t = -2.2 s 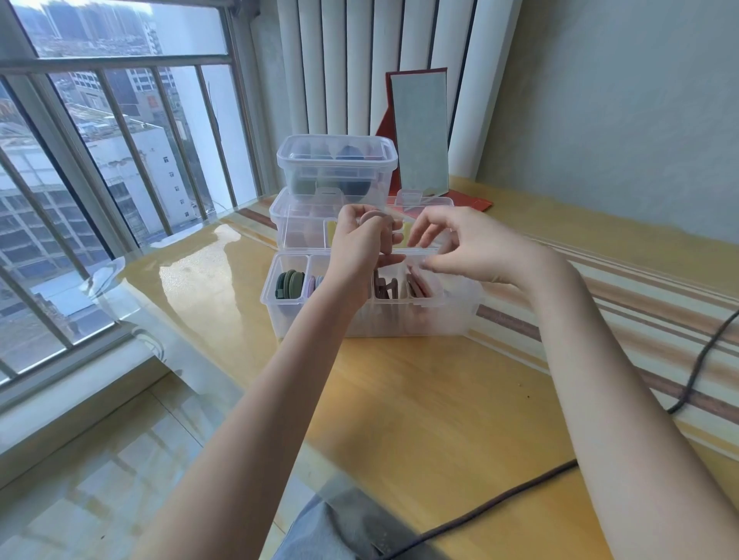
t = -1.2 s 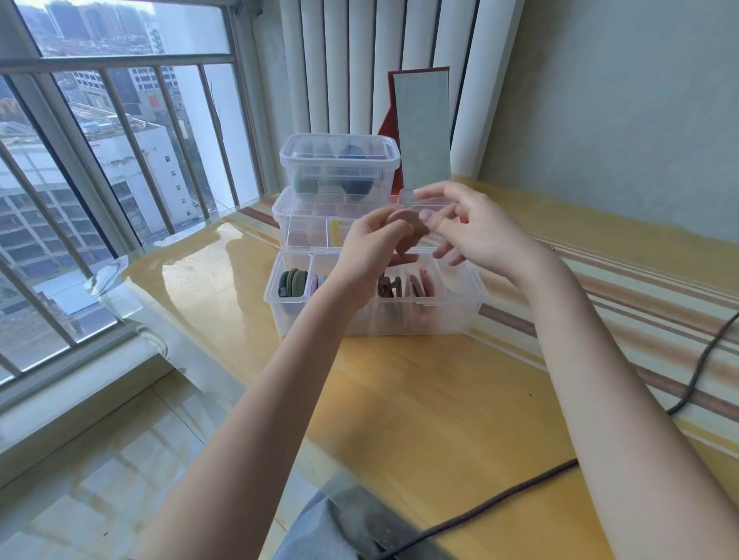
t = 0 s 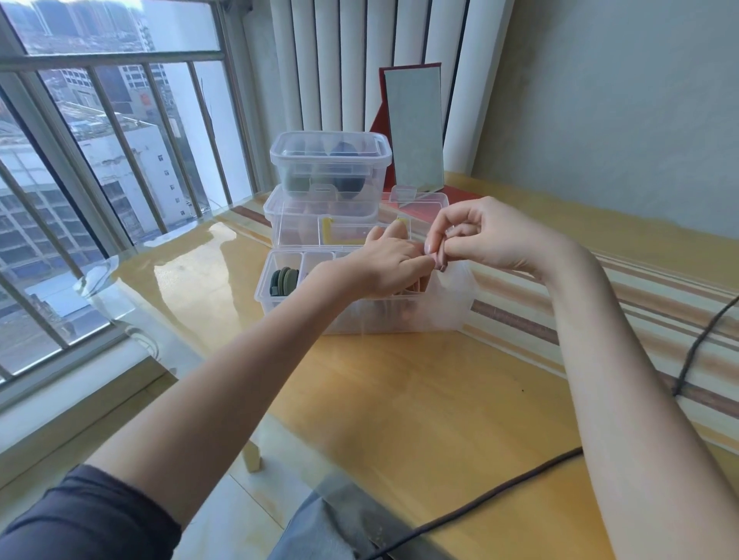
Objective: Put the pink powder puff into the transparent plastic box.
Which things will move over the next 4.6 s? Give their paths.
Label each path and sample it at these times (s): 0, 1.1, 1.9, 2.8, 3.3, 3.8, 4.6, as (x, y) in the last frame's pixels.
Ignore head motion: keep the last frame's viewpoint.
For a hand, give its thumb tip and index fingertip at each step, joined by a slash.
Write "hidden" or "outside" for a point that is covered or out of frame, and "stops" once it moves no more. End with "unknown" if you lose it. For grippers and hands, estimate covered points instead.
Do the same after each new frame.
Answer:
left hand: (430, 248)/(419, 275) (424, 284)/(412, 249) (402, 250)/(408, 236) (391, 250)/(405, 249) (391, 249)/(406, 249) (412, 267)/(421, 244) (448, 223)/(439, 234)
right hand: (445, 255)/(430, 256) (436, 260)/(421, 263) (417, 275)/(402, 252) (404, 267)/(412, 279) (411, 260)/(401, 272) (434, 234)/(412, 244) (476, 217)/(448, 218)

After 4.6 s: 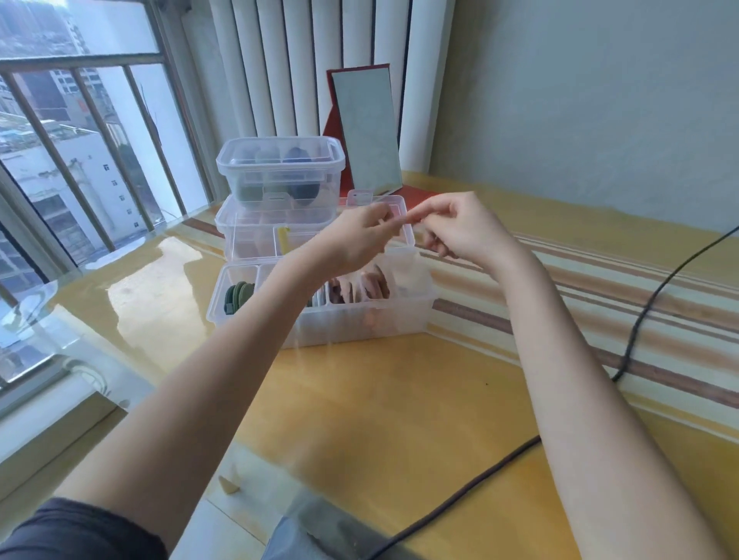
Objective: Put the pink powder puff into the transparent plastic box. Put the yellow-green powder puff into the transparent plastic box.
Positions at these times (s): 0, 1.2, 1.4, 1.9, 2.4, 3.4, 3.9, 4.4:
yellow-green powder puff: hidden (480, 231) (462, 221) (423, 263) (403, 282) hidden hidden (400, 285)
yellow-green powder puff with teal ribbon: hidden (478, 225) (460, 212) (388, 230) (391, 234) (419, 276) (410, 282) (406, 286)
left hand: (405, 226)/(398, 237) (478, 211)/(484, 214) (468, 203)/(466, 194) (374, 204)/(374, 205) (377, 207)/(378, 212) (379, 241)/(401, 196) (377, 245)/(397, 199) (356, 224)/(379, 202)
right hand: (431, 217)/(405, 221) (489, 222)/(489, 220) (467, 207)/(476, 206) (420, 239)/(432, 239) (396, 253)/(410, 272) (417, 262)/(436, 267) (394, 274)/(413, 288) (410, 246)/(413, 257)

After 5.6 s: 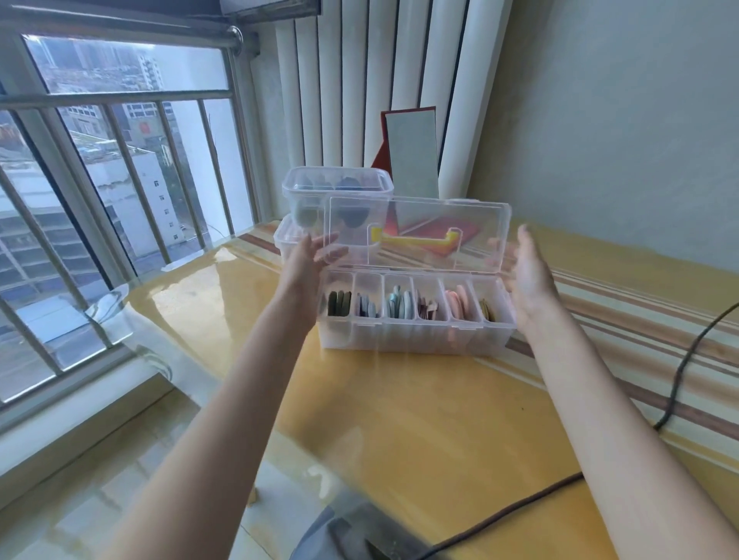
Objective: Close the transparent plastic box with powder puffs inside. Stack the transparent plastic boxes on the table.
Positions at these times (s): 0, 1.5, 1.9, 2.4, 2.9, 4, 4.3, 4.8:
clear box of blue and green sponges: (337, 200) (337, 200) (337, 200) (337, 200) (333, 210) (552, 190) (544, 204) (544, 205)
clear box of pink sponges: (323, 242) (323, 242) (323, 242) (323, 242) (325, 252) (541, 225) (534, 239) (530, 241)
left hand: (306, 233)/(344, 238) (382, 311)/(366, 264) (371, 300)/(368, 261) (288, 180)/(277, 187) (277, 176)/(294, 183) (516, 155)/(527, 177) (498, 175)/(502, 189) (489, 174)/(495, 193)
right hand: (518, 220)/(480, 241) (501, 299)/(497, 283) (496, 292)/(496, 285) (393, 178)/(402, 164) (383, 192)/(389, 197) (605, 184)/(572, 199) (610, 185)/(568, 202) (599, 193)/(576, 206)

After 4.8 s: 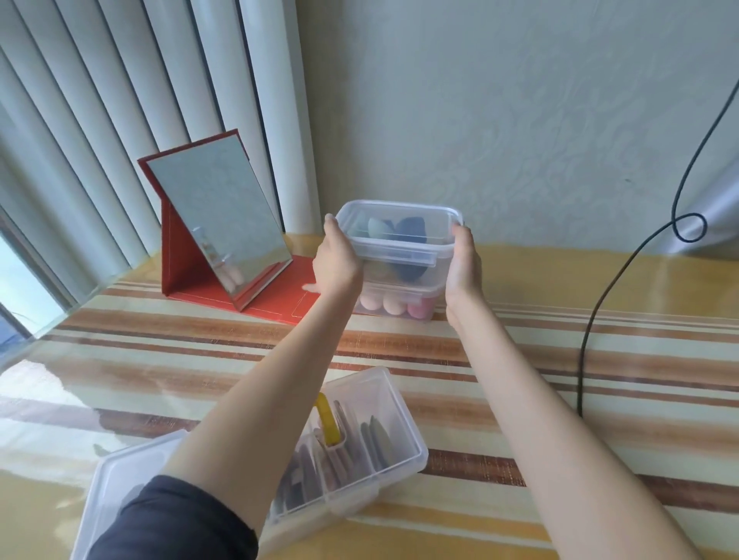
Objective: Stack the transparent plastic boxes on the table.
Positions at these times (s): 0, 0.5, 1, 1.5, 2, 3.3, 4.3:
clear divided box with yellow handle: (268, 473) (268, 473) (268, 473) (268, 473) (268, 473) (314, 437) (439, 318)
clear box of blue and green sponges: (398, 242) (493, 248) (487, 271) (487, 275) (493, 271) stops
clear box of pink sponges: (395, 296) (384, 281) (374, 271) (378, 268) (378, 262) stops
left hand: (324, 218)/(342, 232) (440, 304)/(426, 257) (400, 289)/(412, 242) (406, 280)/(424, 246) (431, 283)/(441, 242) (246, 512)/(281, 356) (396, 328)/(384, 292)
right hand: (451, 221)/(433, 234) (560, 236)/(550, 245) (551, 261)/(541, 269) (551, 269)/(542, 248) (461, 263)/(458, 243) (400, 382)/(415, 338) (533, 293)/(527, 283)

